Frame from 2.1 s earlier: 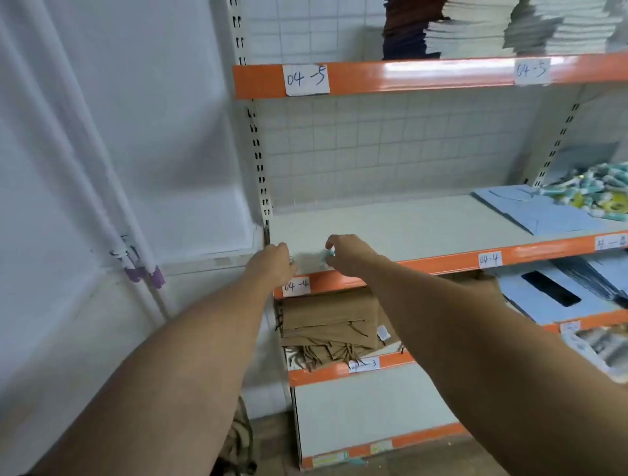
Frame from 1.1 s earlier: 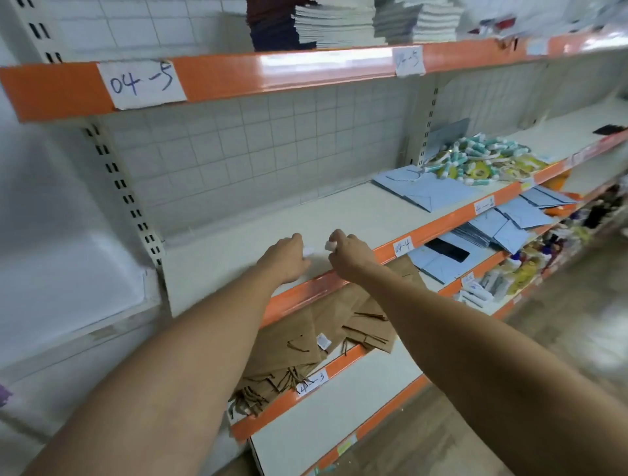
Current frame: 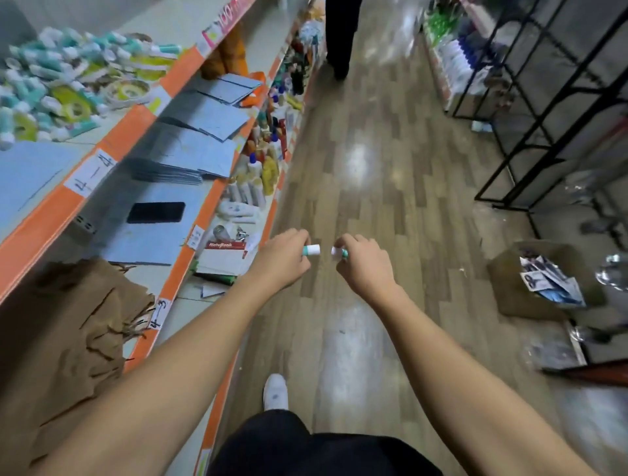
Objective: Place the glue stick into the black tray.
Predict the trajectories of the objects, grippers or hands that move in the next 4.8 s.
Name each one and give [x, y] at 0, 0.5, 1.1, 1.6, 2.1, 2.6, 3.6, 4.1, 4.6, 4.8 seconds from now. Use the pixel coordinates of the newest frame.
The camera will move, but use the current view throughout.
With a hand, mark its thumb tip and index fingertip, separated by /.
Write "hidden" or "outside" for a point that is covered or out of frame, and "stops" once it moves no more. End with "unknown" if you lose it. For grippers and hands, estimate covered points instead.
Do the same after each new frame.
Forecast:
teal and white glue stick: [339, 252] [328, 207] [353, 156] [353, 107] [345, 68] [355, 44] [314, 9] [287, 9] outside outside
teal and white glue stick: [311, 250] [300, 208] [332, 149] [334, 105] [326, 65] [338, 43] [304, 10] [285, 6] outside outside
left hand: [302, 255]/[303, 249] [294, 212]/[297, 208] [327, 154]/[328, 151] [329, 109]/[331, 107] [321, 71]/[325, 67] [332, 48]/[335, 46] [303, 16]/[302, 14] [285, 15]/[278, 12] outside outside
right hand: [345, 260]/[340, 246] [332, 213]/[327, 202] [356, 161]/[352, 154] [356, 111]/[352, 106] [349, 71]/[345, 67] [358, 47]/[354, 44] [317, 8]/[310, 7] [290, 6]/[281, 4] outside outside

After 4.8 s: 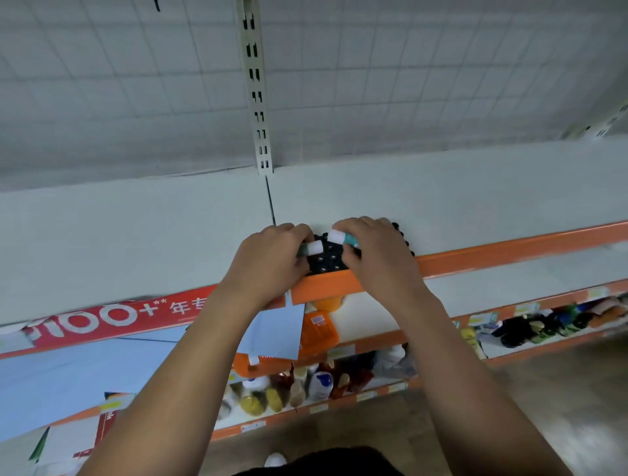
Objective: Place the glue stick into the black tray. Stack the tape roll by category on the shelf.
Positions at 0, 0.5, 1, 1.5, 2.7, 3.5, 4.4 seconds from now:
teal and white glue stick: [342, 238] [331, 203] [329, 216] stops
teal and white glue stick: [311, 248] [312, 240] [314, 241] [307, 236] [313, 218] stops
left hand: [304, 253]/[312, 234] [302, 242]/[311, 227] [305, 241]/[317, 226] [300, 239]/[308, 222] [315, 222]/[316, 201] [225, 261]/[216, 249] outside
right hand: [349, 243]/[336, 225] [331, 209]/[321, 185] [327, 216]/[329, 196] [331, 224]/[334, 192] [329, 249]/[318, 245] [248, 259]/[235, 248] outside

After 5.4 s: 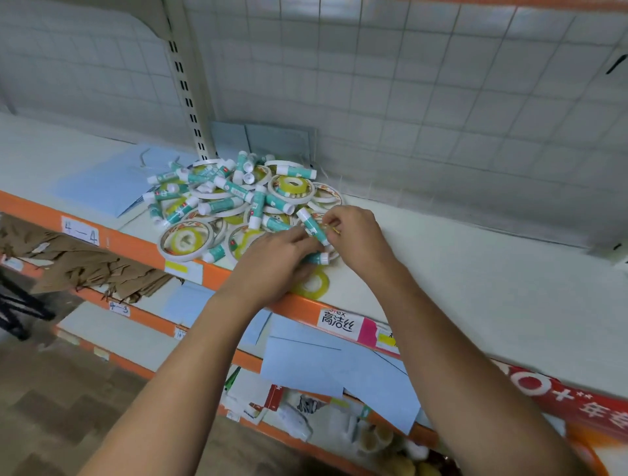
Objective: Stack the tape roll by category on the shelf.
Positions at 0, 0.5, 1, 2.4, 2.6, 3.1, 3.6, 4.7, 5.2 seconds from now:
teal and white glue stick: [313, 227] [302, 214] [482, 298] outside outside outside outside outside outside
teal and white glue stick: [315, 258] [293, 250] [440, 302] outside outside outside outside outside outside
left hand: [308, 263]/[322, 247] [288, 256]/[296, 240] [439, 306]/[451, 289] outside outside outside outside outside outside
right hand: [329, 229]/[323, 222] [306, 225]/[306, 207] [481, 307]/[482, 288] outside outside outside outside outside outside

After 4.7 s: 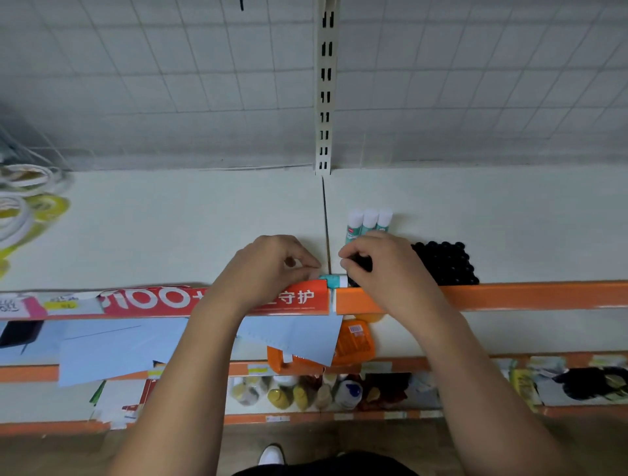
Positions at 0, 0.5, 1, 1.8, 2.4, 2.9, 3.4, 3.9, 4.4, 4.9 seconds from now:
teal and white glue stick: [331, 281] [315, 269] [367, 239] [382, 238] [368, 217] stops
small black tray: [363, 265] [363, 265] [363, 265] [373, 270] [357, 249] [352, 246] stops
left hand: [317, 269]/[322, 262] [301, 268]/[308, 257] [326, 236]/[333, 230] [366, 273]/[368, 269] [347, 251]/[352, 250] [327, 242]/[319, 237] [71, 282]/[53, 247] outside outside outside
right hand: [345, 258]/[340, 255] [330, 262]/[325, 251] [372, 255]/[374, 240] [379, 249]/[388, 240] [366, 233]/[375, 225] [354, 235]/[347, 222] [101, 277]/[97, 227] outside outside outside

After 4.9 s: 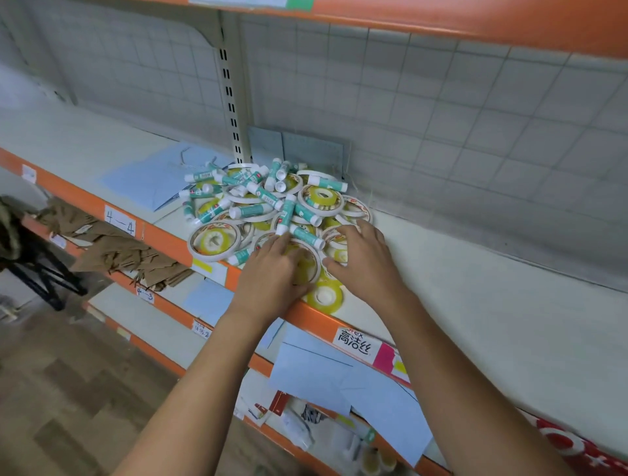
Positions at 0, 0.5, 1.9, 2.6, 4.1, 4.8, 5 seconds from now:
white tape roll: [297, 263] [293, 260] [571, 362] [472, 328] [478, 329] stops
white tape roll: [342, 245] [352, 247] outside [527, 324] [480, 322] stops
left hand: [314, 287]/[303, 249] [306, 281]/[297, 248] [598, 401]/[584, 351] [495, 359]/[475, 296] [379, 296]/[378, 279] [301, 269]/[302, 256] [285, 273]/[291, 260]
right hand: [326, 258]/[340, 228] [329, 254]/[350, 226] [619, 386]/outside [505, 332]/[516, 297] [401, 284]/[397, 261] [327, 267]/[325, 250] [315, 282]/[312, 270]

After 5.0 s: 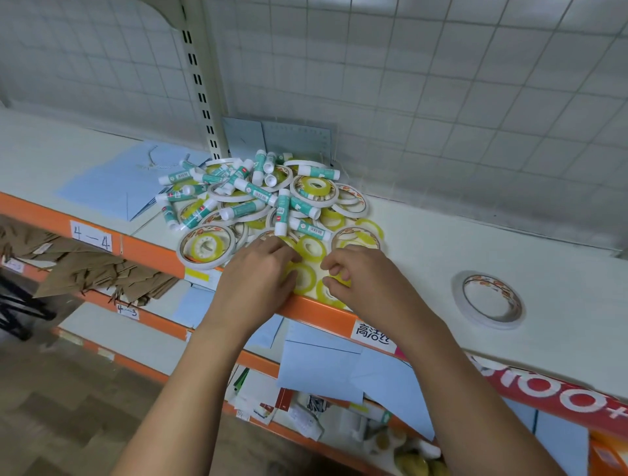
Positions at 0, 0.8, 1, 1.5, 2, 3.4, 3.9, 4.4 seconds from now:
small yellow tape roll: [300, 278] [308, 279] [310, 280] [367, 280] [542, 311] outside outside outside
small yellow tape roll: [333, 292] [340, 284] [343, 286] [408, 289] [606, 335] outside outside outside
left hand: [293, 272]/[296, 258] [316, 283]/[311, 271] [319, 288]/[313, 267] [376, 290]/[379, 263] [553, 320]/[556, 297] outside/[603, 334] outside/[606, 336] [615, 345]/[578, 313]
right hand: [326, 278]/[321, 265] [333, 292]/[347, 295] [343, 294]/[359, 301] [394, 300]/[397, 271] [598, 345]/[595, 316] outside outside outside

